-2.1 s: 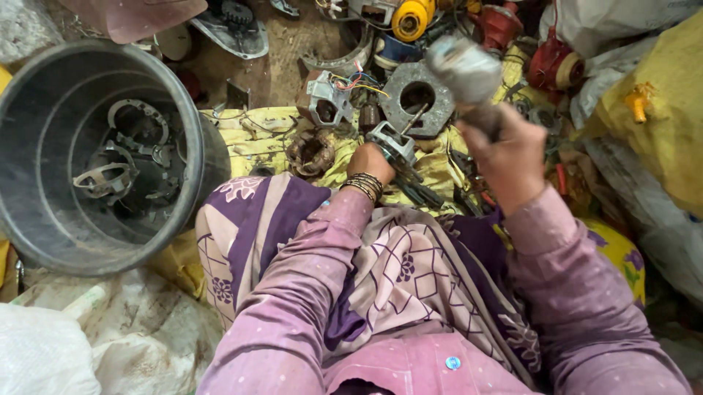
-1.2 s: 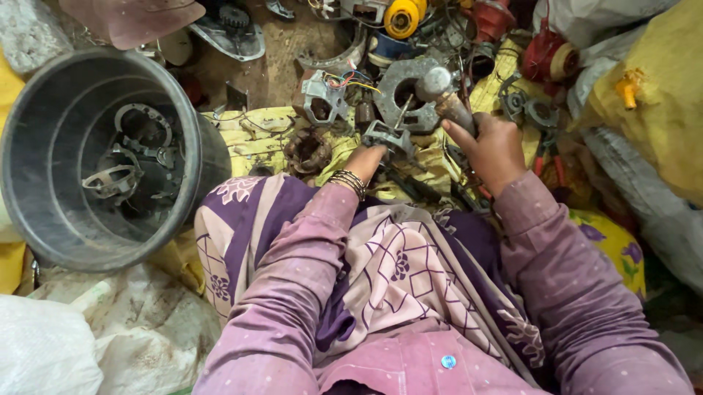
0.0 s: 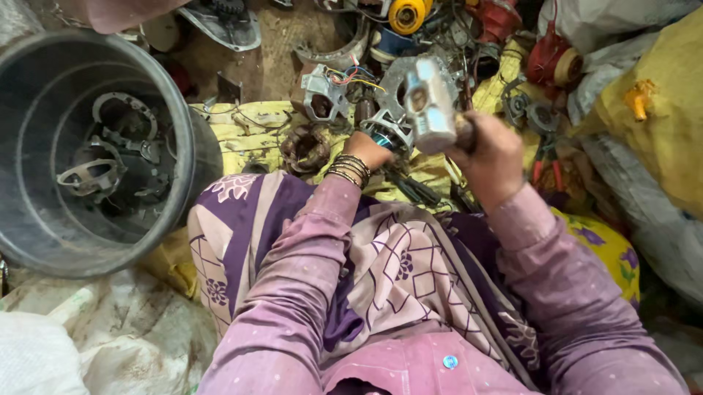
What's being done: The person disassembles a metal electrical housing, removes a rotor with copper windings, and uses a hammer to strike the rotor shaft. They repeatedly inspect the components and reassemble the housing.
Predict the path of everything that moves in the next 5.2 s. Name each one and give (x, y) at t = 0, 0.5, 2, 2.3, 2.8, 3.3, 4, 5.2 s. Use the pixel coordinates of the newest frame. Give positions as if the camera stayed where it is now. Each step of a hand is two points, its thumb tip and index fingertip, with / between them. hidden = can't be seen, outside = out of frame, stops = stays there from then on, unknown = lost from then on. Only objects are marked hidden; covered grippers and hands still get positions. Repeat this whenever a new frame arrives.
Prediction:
hammer with wooden handle: (448, 123) (480, 105) (460, 104) (439, 132) (463, 111) (528, 96) (446, 126) (451, 117)
right hand: (440, 136)/(462, 119) (466, 126)/(480, 121) (458, 131)/(474, 133) (423, 137)/(441, 133) (448, 131)/(459, 120) (488, 120)/(491, 114) (436, 134)/(443, 127) (442, 126)/(466, 138)

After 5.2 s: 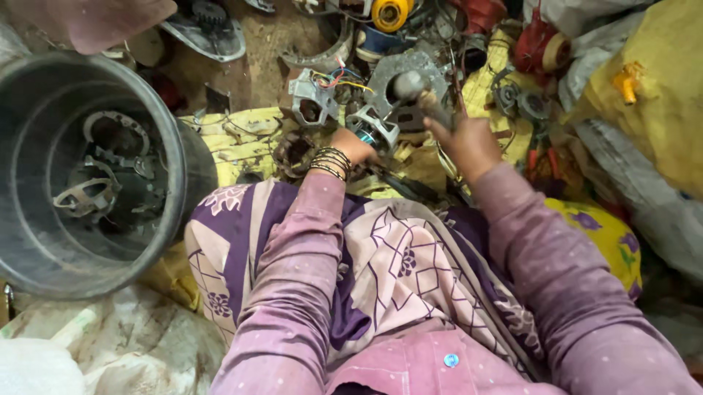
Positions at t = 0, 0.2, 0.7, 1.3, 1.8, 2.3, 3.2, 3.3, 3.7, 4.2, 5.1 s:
hammer with wooden handle: (435, 111) (468, 91) (444, 108) (545, 143) stops
metal motor housing with teal rotor and shaft: (373, 128) (374, 128) (372, 130) (424, 215) outside outside (428, 373) (434, 379) outside outside outside
left hand: (376, 159)/(361, 151) (373, 160)/(361, 159) (372, 158)/(354, 148) (429, 250)/(429, 212) outside outside (405, 352)/(383, 329) (397, 355)/(385, 329) outside/(420, 372) (433, 377)/(432, 368) outside/(427, 349)
right hand: (426, 121)/(451, 132) (467, 103)/(469, 125) (440, 122)/(458, 139) (454, 296)/(488, 177) outside outside outside/(458, 297) outside/(442, 317) outside outside/(489, 345) outside/(466, 364)

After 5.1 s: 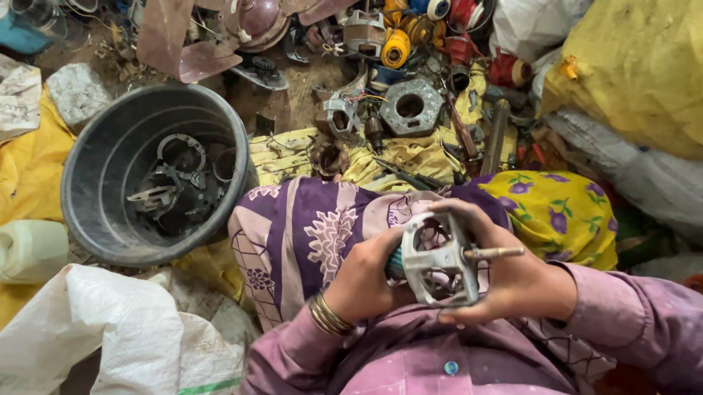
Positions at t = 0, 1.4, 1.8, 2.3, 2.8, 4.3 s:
hammer with wooden handle: (495, 136) (495, 136) (495, 136) (477, 122) (485, 129) (448, 130)
metal motor housing with teal rotor and shaft: (435, 258) (412, 196) (395, 148) (372, 109) (374, 117) (390, 100)
left hand: (420, 289)/(412, 232) (412, 220)/(390, 172) (398, 149)/(375, 115) (365, 111)/(353, 115) (387, 129)/(366, 112) (378, 123)/(366, 104)
right hand: (443, 319)/(433, 209) (463, 161)/(406, 180) (445, 128)/(397, 175) (461, 123)/(471, 122) (471, 139)/(490, 125) (443, 138)/(443, 161)

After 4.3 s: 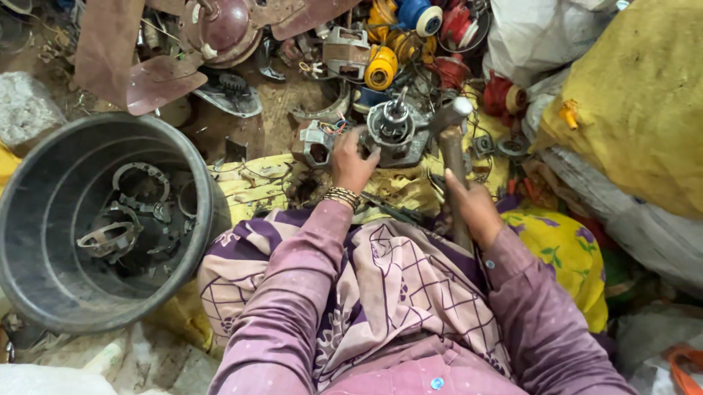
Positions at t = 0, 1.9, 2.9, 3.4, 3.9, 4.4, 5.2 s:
hammer with wooden handle: (454, 162) (410, 136) (477, 168) (479, 169) (481, 172) (470, 162) (470, 162)
metal motor housing with teal rotor and shaft: (391, 123) (379, 120) (377, 123) (366, 132) (384, 117) (378, 188) (407, 195)
left hand: (377, 148)/(364, 127) (286, 108)/(282, 102) (348, 99)/(343, 107) (362, 148)/(350, 129) (386, 143)/(372, 131) (392, 213)/(382, 180) (399, 232)/(398, 197)
right hand: (448, 173)/(447, 195) (409, 155)/(420, 173) (458, 171)/(458, 179) (463, 165)/(463, 172) (465, 167)/(464, 173) (434, 189)/(431, 173) (408, 230)/(421, 163)

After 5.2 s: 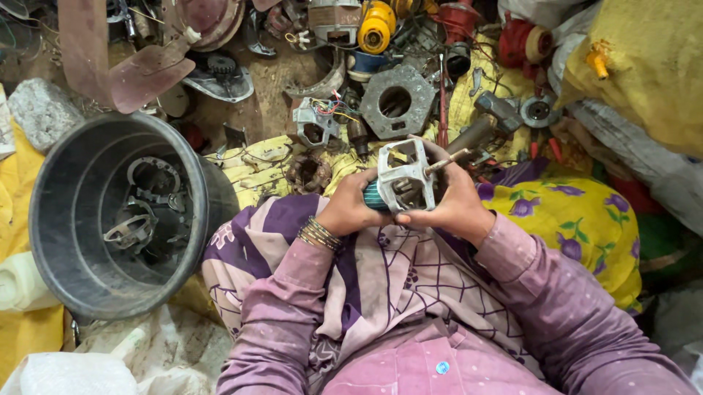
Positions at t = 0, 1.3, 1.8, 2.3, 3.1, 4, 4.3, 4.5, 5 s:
metal motor housing with teal rotor and shaft: (403, 178) (407, 176) (413, 175) (412, 220) (420, 176) (418, 176) (412, 195) (409, 195) (414, 170)
left hand: (395, 221)/(395, 180) (396, 216)/(401, 181) (403, 200)/(393, 165) (389, 264)/(417, 239) (410, 216)/(404, 176) (405, 196)/(400, 167) (394, 243)/(417, 208) (395, 243)/(415, 211) (402, 202)/(389, 163)
right hand: (400, 220)/(417, 142) (403, 216)/(421, 143) (403, 207)/(422, 148) (429, 262)/(408, 183) (415, 206)/(434, 151) (409, 194)/(428, 153) (418, 224)/(415, 163) (417, 223)/(412, 161) (416, 184)/(425, 151)

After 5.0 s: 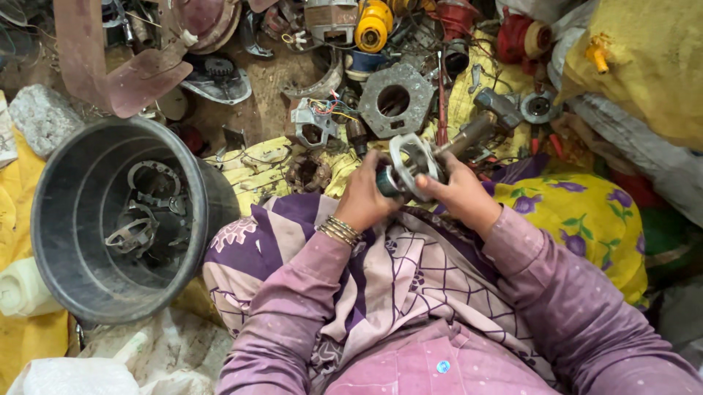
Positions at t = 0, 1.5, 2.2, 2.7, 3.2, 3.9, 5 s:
hammer with wooden handle: (472, 133) (467, 159) (400, 146) (403, 149) (421, 108) (404, 130) (401, 123)
metal motor housing with teal rotor and shaft: (413, 168) (365, 140) (372, 144) (373, 146) (375, 153) (379, 153) (372, 146)
left hand: (402, 200)/(388, 162) (367, 166)/(356, 167) (365, 169)/(352, 168) (368, 169)/(357, 167) (378, 151)/(372, 144) (381, 156)/(372, 149) (362, 166)/(358, 162)
right hand: (415, 182)/(424, 149) (460, 136)/(457, 137) (408, 173)/(422, 143) (409, 163)/(433, 153) (426, 137)/(435, 127) (415, 151)/(425, 136) (414, 144)/(430, 138)

